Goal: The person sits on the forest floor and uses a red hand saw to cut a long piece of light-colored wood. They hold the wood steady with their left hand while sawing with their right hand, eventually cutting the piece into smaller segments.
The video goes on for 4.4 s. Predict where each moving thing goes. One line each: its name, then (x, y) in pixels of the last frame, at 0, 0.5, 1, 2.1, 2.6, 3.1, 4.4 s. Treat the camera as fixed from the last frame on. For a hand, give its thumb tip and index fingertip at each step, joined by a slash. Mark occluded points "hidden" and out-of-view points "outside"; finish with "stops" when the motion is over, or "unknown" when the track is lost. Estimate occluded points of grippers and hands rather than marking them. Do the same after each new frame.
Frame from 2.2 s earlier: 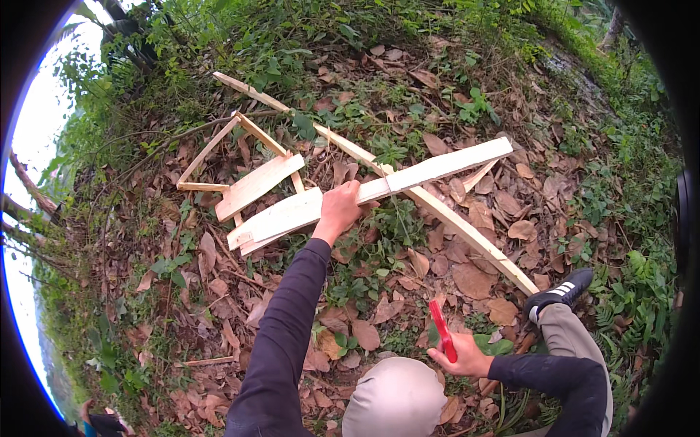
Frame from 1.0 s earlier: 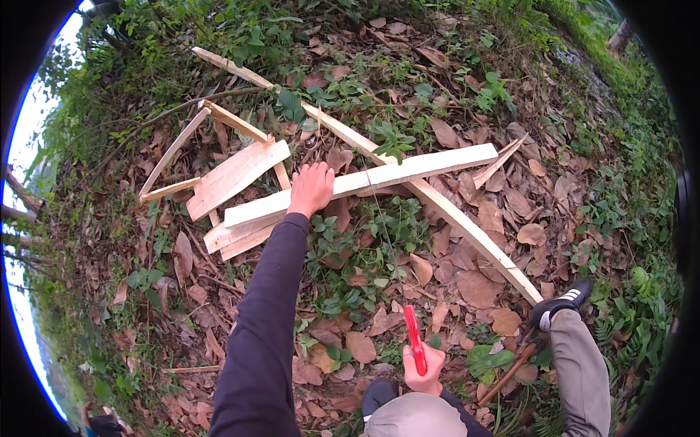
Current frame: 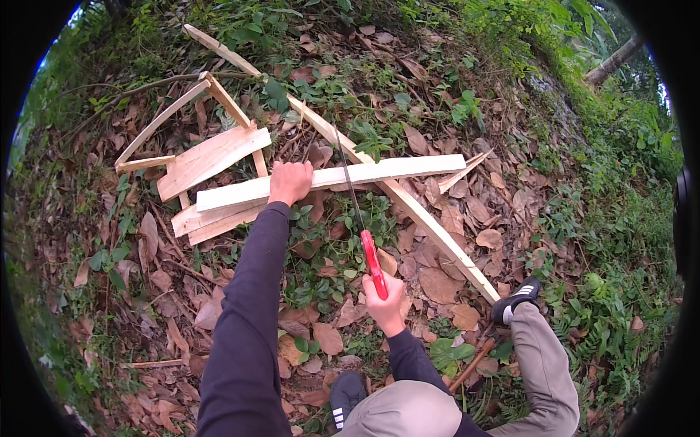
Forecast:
red-handled hand saw: (360, 216) (373, 266) (404, 251) (369, 217) (378, 237) (403, 217) (403, 204)
light wooden plank: (334, 176) (335, 181) (342, 178) (334, 182) (340, 182) (370, 188) (366, 182)
left hand: (311, 166)/(302, 179) (314, 169)/(307, 184) (325, 162)/(315, 178) (325, 165)/(317, 177) (325, 169)/(317, 182) (358, 171)/(349, 181) (352, 170)/(344, 182)
right hand: (370, 280)/(374, 290) (380, 334)/(382, 341) (407, 316)/(407, 323) (380, 280)/(380, 286) (382, 294)/(380, 299) (407, 277)/(406, 283) (411, 266)/(411, 272)

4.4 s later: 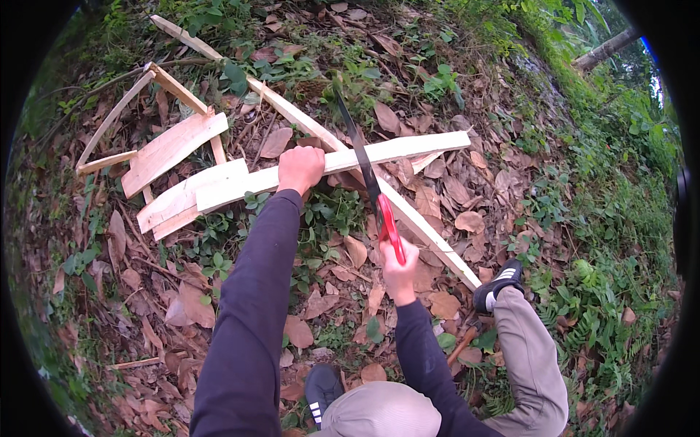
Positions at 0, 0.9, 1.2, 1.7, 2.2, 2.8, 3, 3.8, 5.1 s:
red-handled hand saw: (373, 186) (378, 233) (372, 211) (383, 237) (398, 226) (472, 168) (421, 202) (442, 156) (383, 217)
right hand: (383, 253)/(384, 260) (374, 278)/(372, 283) (373, 260)/(374, 267) (393, 303)/(392, 310) (408, 287)/(406, 297) (514, 220)/(520, 237) (477, 247)/(486, 263) (471, 190)/(469, 201) (394, 285)/(391, 286)

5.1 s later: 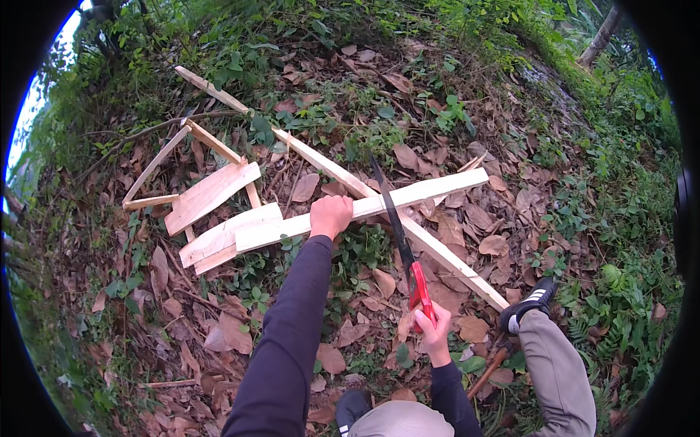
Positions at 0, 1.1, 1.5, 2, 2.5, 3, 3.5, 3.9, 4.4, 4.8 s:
red-handled hand saw: (405, 249) (402, 244) (399, 231) (397, 234) (412, 263) (390, 222) (394, 224) (394, 246) stops
right hand: (417, 311)/(415, 312) (413, 296)/(416, 308) (411, 289)/(414, 299) (407, 294)/(410, 302) (418, 312)/(419, 320) (403, 282)/(408, 290) (407, 276)/(414, 285) (403, 301)/(408, 310) (383, 303)/(387, 313) (394, 300)/(396, 308)

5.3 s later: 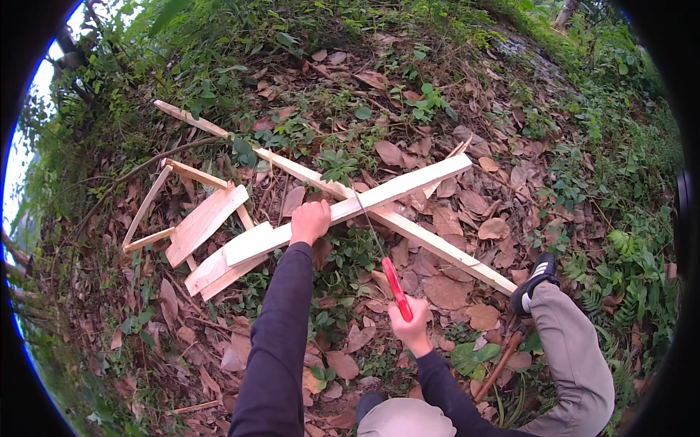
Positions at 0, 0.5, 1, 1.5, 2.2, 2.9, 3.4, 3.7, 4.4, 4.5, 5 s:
red-handled hand saw: (381, 249) (371, 226) (391, 272) (375, 228) (382, 251) (388, 252) (376, 242) (371, 228) (379, 235) (370, 228) (394, 274)
right hand: (391, 299)/(395, 306) (384, 281)/(390, 290) (401, 322)/(400, 324) (380, 279)/(386, 285) (392, 302)/(397, 310) (402, 310)/(403, 315) (391, 299)/(394, 306) (388, 288)/(391, 295) (389, 291)/(392, 296) (389, 283)/(394, 289) (405, 321)/(405, 323)

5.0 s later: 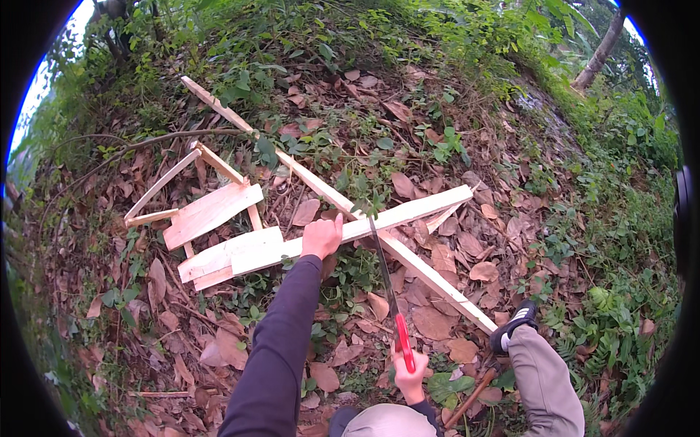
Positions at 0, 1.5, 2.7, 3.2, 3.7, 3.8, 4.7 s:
red-handled hand saw: (392, 298) (370, 299) (364, 308) (365, 304) (360, 306) (359, 308) (358, 303)
light wooden plank: (354, 229) (336, 228) stops
green leafy plant sprig: (366, 203) (366, 203) (426, 196) (419, 192) (403, 178) (403, 181) (548, 278)
left hand: (343, 217)/(332, 233) (317, 217)/(308, 228) (400, 184)/(390, 183) (376, 171)/(375, 179) (378, 178)/(370, 182) (384, 181)/(376, 184) (555, 290)/(530, 286)
right hand: (395, 343)/(394, 345) (374, 355)/(380, 365) (365, 364)/(367, 369) (361, 365)/(361, 368) (357, 367)/(358, 369) (358, 368)/(359, 370) (358, 364)/(362, 365)

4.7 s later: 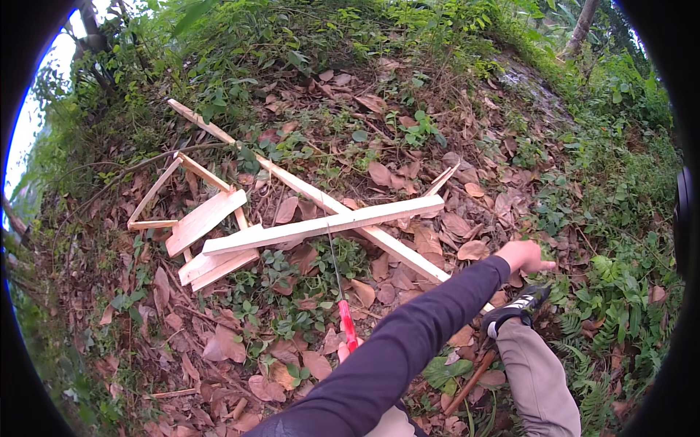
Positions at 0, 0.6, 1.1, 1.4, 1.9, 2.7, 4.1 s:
red-handled hand saw: (339, 290) (351, 288) (354, 290) (357, 284) (344, 289) (360, 310) (366, 317)
left hand: (547, 263)/(522, 261) (295, 228)/(288, 223) (316, 234)/(307, 227) (313, 231)/(306, 224) (305, 236)/(301, 231) (302, 232)/(302, 229) (303, 228)/(297, 227)
right hand: (343, 350)/(348, 351) (360, 335)/(362, 341) (356, 343)/(366, 354) (361, 341)/(371, 353) (352, 344)/(358, 352) (366, 357)/(370, 365) (377, 380)/(383, 386)

